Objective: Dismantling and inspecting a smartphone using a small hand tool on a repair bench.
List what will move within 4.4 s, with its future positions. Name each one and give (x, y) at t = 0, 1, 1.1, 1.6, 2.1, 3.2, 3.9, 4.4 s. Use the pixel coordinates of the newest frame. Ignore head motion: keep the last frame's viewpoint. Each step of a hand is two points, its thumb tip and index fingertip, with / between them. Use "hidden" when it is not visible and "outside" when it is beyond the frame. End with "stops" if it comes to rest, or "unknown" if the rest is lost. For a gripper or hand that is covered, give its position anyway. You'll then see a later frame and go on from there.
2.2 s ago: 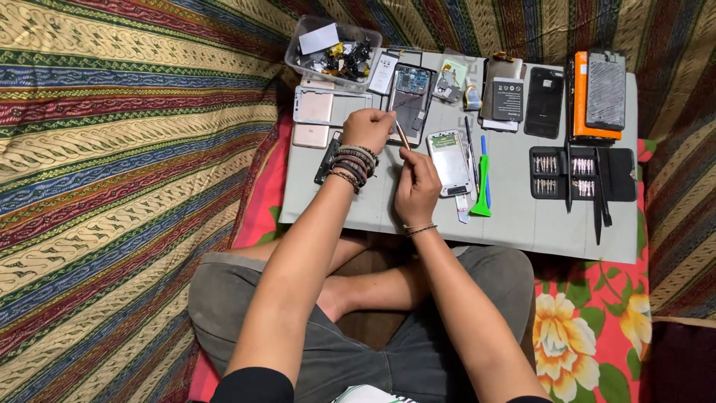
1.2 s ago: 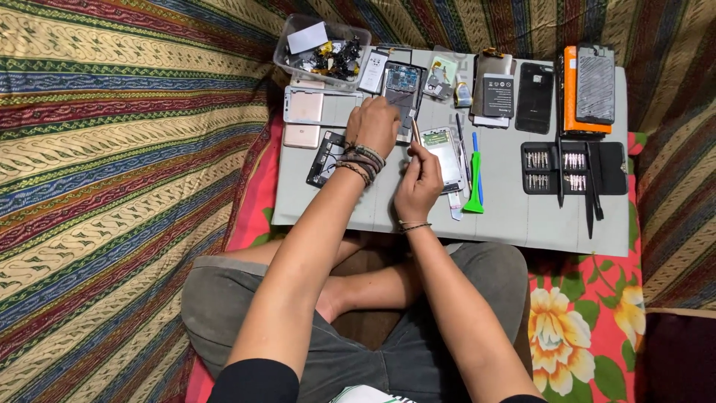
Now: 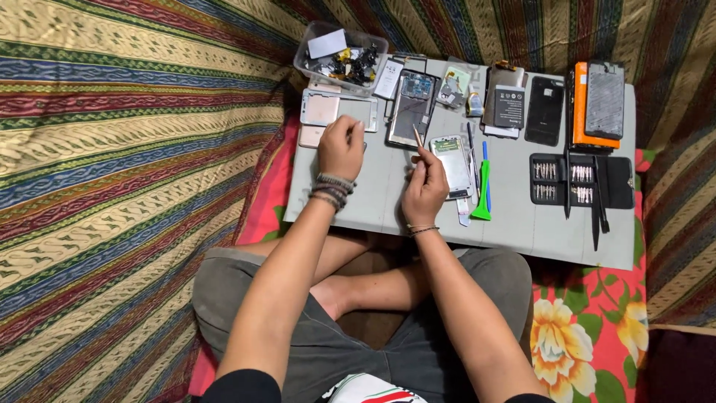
copper-colored precision screwdriver: (418, 139) (373, 157) (372, 158) (370, 160) (370, 159) (375, 152) (341, 166) (341, 166)
left hand: (360, 122)/(360, 134) (310, 145)/(318, 154) (313, 146)/(320, 156) (308, 144)/(320, 159) (309, 142)/(317, 158) (322, 152)/(320, 151) (325, 155)/(325, 152) (326, 156)/(327, 153)
right hand: (424, 161)/(417, 149) (378, 164)/(375, 166) (377, 164)/(375, 166) (375, 165)/(373, 167) (375, 165)/(372, 167) (382, 161)/(376, 158) (353, 173)/(347, 169) (353, 173)/(348, 168)

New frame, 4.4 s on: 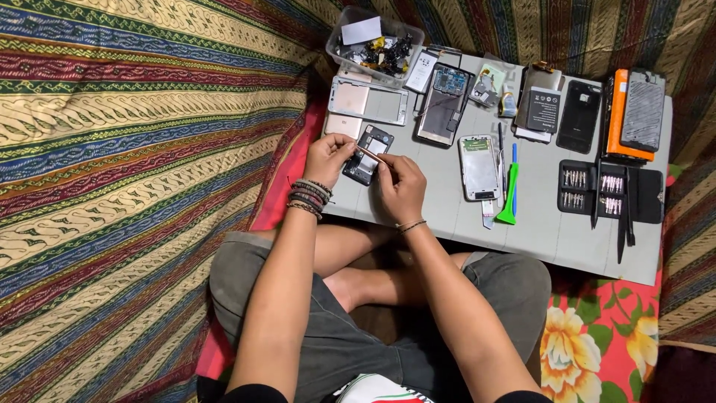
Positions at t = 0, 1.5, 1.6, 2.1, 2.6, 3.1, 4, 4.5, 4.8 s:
copper-colored precision screwdriver: (371, 156) (415, 152) (414, 153) (397, 155) (400, 155) (395, 158) stops
left hand: (354, 144)/(354, 142) (372, 178)/(352, 144) (372, 178)/(354, 144) (371, 177)/(352, 145) (369, 180)/(349, 144) (368, 181)/(362, 152) (365, 178)/(369, 156) stops
right hand: (384, 163)/(378, 158) (420, 159)/(418, 154) (417, 159)/(415, 154) (403, 161)/(403, 153) (407, 161)/(405, 152) (403, 165)/(401, 156) stops

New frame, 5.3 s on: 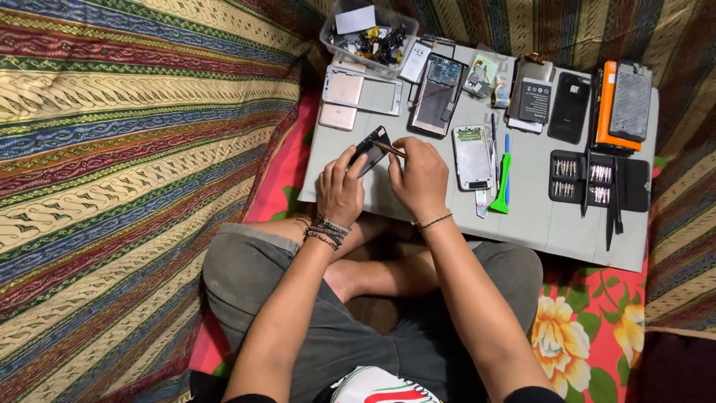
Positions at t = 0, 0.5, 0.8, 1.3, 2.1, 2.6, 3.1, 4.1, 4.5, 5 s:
copper-colored precision screwdriver: (390, 149) (382, 144) (381, 142) (384, 141) (382, 144) (379, 145) (379, 144) (401, 152) (410, 155) (436, 146)
right hand: (394, 157)/(396, 146) (389, 148)/(397, 151) (387, 146)/(396, 148) (385, 148)/(390, 139) (386, 152)/(389, 145) (384, 150)/(390, 149) (383, 147)/(393, 151) (380, 152)/(379, 146) (410, 158)/(407, 146) (434, 154)/(434, 143)

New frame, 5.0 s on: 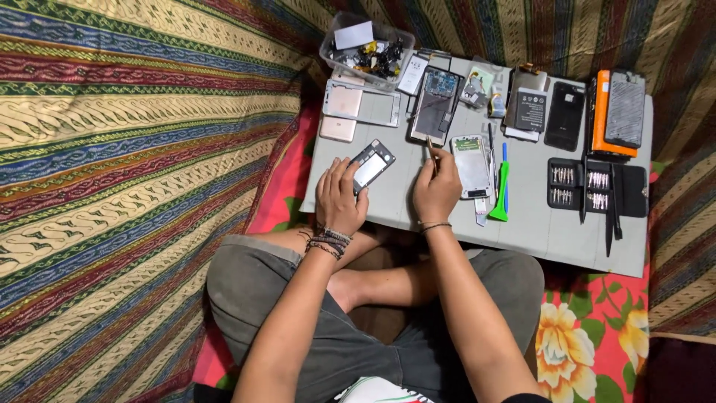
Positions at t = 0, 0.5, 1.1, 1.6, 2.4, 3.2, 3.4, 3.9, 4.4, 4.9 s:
copper-colored precision screwdriver: (433, 153) (431, 150) (430, 149) (430, 148) (420, 153) (380, 161) stops
left hand: (366, 186)/(358, 161) (367, 193)/(355, 168) (367, 195)/(354, 171) (368, 195)/(355, 172) (367, 195)/(352, 170) (362, 153)/(361, 148) (357, 151)/(357, 149) (358, 153)/(360, 156) stops
right hand: (431, 162)/(431, 151) (430, 160)/(430, 150) (430, 161)/(429, 148) (429, 161)/(429, 150) (422, 164)/(423, 149) (392, 171)/(385, 160) stops

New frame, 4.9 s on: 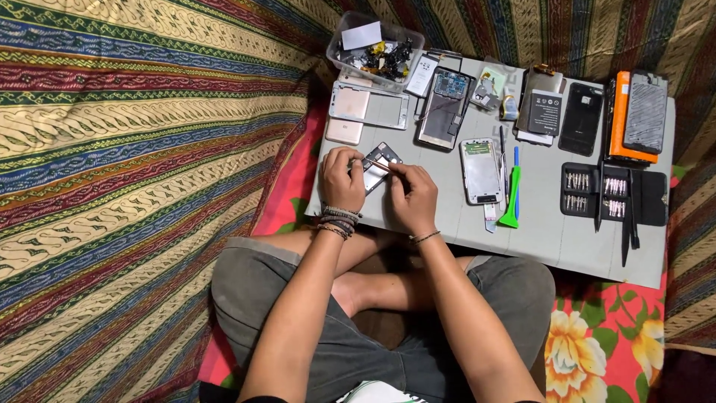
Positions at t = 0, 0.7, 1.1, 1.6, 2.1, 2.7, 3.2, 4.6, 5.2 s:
copper-colored precision screwdriver: (381, 167) (381, 169) (380, 168) (382, 169) (383, 169) (384, 169) (384, 169) (387, 172) (357, 179)
black smartphone with open battery bay: (375, 169) (375, 169) (375, 169) (375, 169) (375, 169) (375, 169) (373, 173) (335, 164) (338, 161)
left hand: (357, 161)/(362, 161) (360, 160)/(363, 160) (361, 160)/(364, 161) (363, 160)/(367, 163) (368, 162)/(370, 156) (347, 161)/(348, 147) (374, 199)/(351, 168) (333, 184)/(319, 163) (335, 180)/(319, 157)
right hand: (397, 178)/(389, 168) (395, 180)/(387, 170) (396, 180)/(387, 170) (397, 179)/(386, 171) (394, 178)/(388, 171) (394, 177)/(388, 170) (393, 177)/(388, 170) (394, 177)/(389, 170) (367, 185)/(361, 178)

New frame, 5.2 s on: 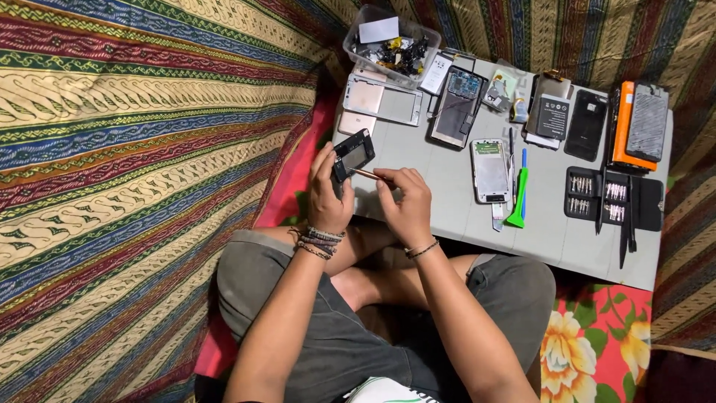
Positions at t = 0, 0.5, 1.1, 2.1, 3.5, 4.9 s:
left hand: (347, 175)/(334, 150) (349, 176)/(341, 152) (349, 176)/(341, 151) (349, 177)/(344, 153) stops

